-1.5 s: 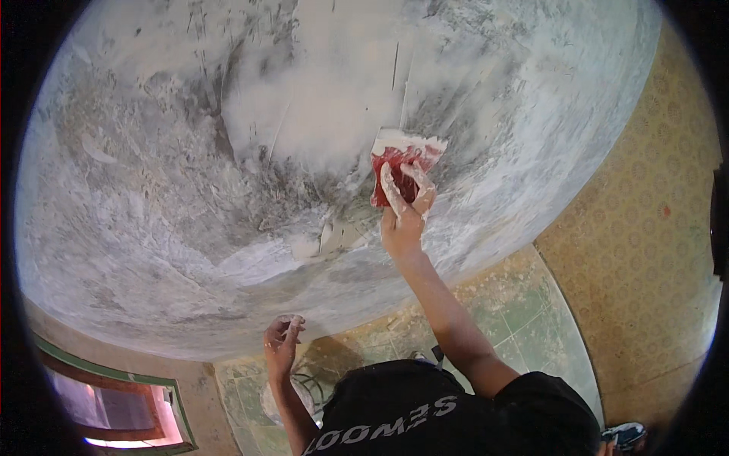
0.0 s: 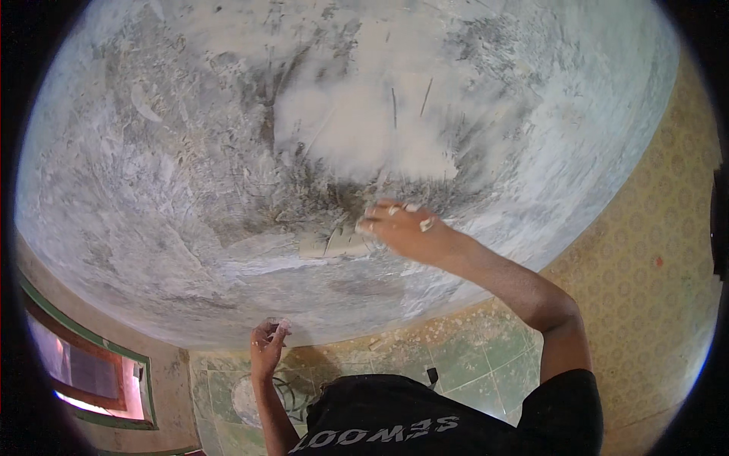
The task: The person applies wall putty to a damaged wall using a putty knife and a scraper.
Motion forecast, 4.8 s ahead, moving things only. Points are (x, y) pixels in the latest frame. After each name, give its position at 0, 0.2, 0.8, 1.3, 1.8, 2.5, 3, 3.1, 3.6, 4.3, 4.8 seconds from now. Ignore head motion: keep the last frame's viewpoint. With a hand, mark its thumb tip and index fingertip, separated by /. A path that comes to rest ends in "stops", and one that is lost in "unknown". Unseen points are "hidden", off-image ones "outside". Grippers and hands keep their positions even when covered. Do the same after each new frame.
red plastic putty scraper: hidden (389, 117) (353, 249) (345, 256) (329, 203) (337, 257) (381, 152) (361, 201) outside (429, 134) (363, 182)
left hand: (283, 323)/(286, 328) (272, 331)/(276, 336) (270, 327)/(273, 332) (269, 329)/(272, 332) (255, 342)/(259, 348) (253, 339)/(258, 344) (246, 328)/(252, 333) (252, 323)/(258, 328) (258, 310)/(262, 315) (262, 320)/(266, 325) (354, 251)/(354, 258)
right hand: (374, 231)/(360, 218) (406, 117)/(393, 98) (369, 258)/(349, 250) (345, 270)/(341, 257) (353, 213)/(354, 192) (345, 268)/(336, 257) (400, 144)/(397, 129) (373, 189)/(367, 171) (498, 10)/outside (435, 161)/(432, 135) (390, 215)/(399, 198)

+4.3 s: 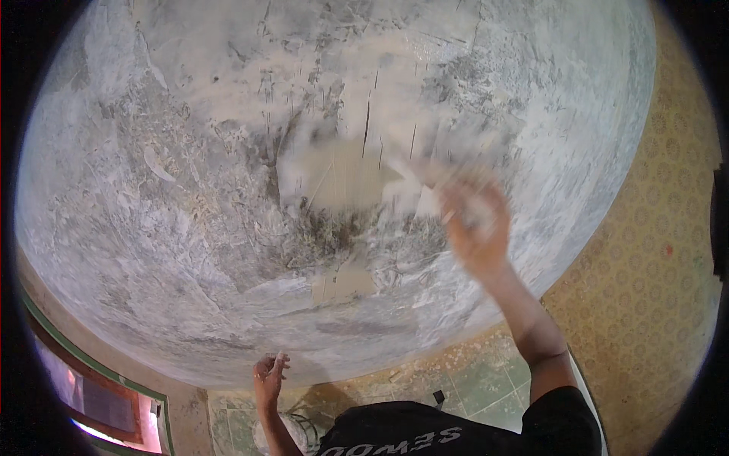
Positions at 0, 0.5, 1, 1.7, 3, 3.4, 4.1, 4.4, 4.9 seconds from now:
red plastic putty scraper: (427, 177) (372, 224) (394, 80) (398, 150) (374, 317) (368, 136) (393, 78) (364, 262) (449, 39)
left hand: (284, 354)/(288, 359) (367, 288)/(369, 294) (368, 114)/(357, 135) (372, 191)/(356, 213) (364, 336)/(359, 351) (358, 181)/(349, 214) (376, 131)/(368, 166) (362, 287)/(356, 299) (435, 74)/(412, 112)
right hand: (434, 202)/(430, 177) (399, 253)/(406, 236) (426, 105)/(407, 118) (411, 182)/(403, 200) (386, 329)/(381, 321) (390, 171)/(385, 195) (421, 119)/(408, 140) (389, 279)/(384, 276) (481, 83)/(457, 79)

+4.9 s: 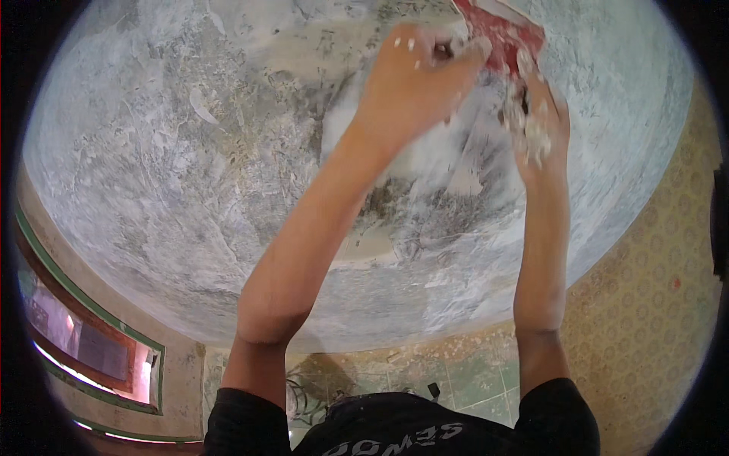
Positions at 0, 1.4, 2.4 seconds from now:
red plastic putty scraper: (501, 32) (488, 202) (532, 19)
left hand: (487, 60)/(460, 91) (481, 230)/(465, 248) (522, 40)/(498, 66)
right hand: (525, 78)/(502, 71) (490, 235)/(476, 237) (551, 45)/(538, 69)

